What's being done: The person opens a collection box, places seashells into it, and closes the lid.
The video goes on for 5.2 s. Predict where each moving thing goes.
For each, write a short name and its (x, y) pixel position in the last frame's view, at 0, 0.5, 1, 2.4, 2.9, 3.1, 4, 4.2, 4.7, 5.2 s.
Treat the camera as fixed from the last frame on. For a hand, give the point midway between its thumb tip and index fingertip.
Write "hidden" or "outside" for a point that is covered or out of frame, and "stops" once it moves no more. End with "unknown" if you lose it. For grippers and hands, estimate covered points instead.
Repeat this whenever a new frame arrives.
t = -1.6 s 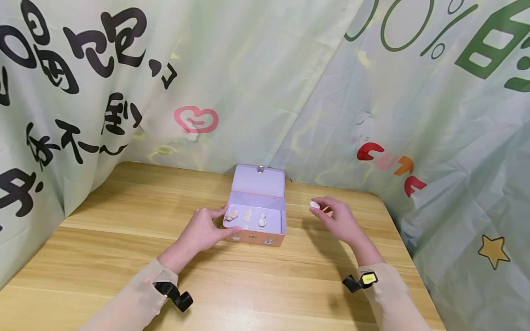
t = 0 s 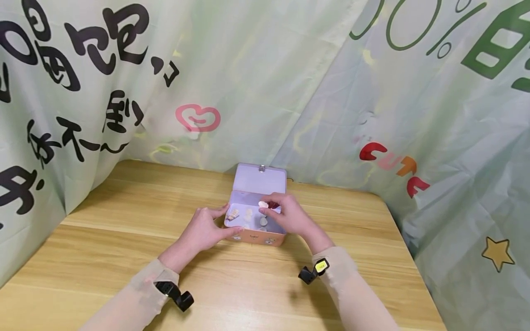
small white seashell: (263, 204) (259, 210) (252, 223) stops
left hand: (240, 217) (239, 217) (240, 217) (234, 188) (240, 178) (240, 176) (242, 170) (242, 169) (241, 170) (242, 174)
right hand: (263, 209) (259, 213) (261, 212) (293, 190) (289, 187) (290, 187) (293, 181) (294, 180) (296, 182) (296, 186)

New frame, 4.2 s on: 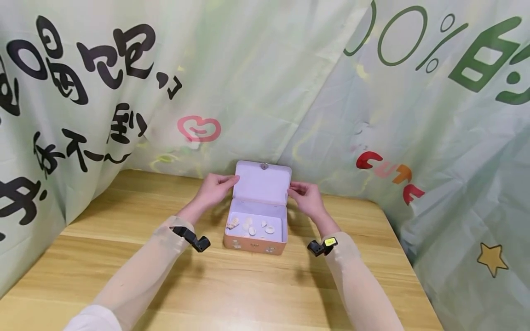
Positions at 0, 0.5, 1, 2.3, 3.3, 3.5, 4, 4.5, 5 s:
pink tin box with hinged lid: (258, 211) (259, 211) (258, 214) (257, 225) stops
left hand: (242, 177) (241, 178) (242, 182) (239, 198) (238, 214) (237, 216) (237, 223) (236, 226) (236, 228)
right hand: (292, 187) (295, 189) (295, 193) (290, 220) (262, 235) (261, 238) (260, 246) (259, 250) (259, 250)

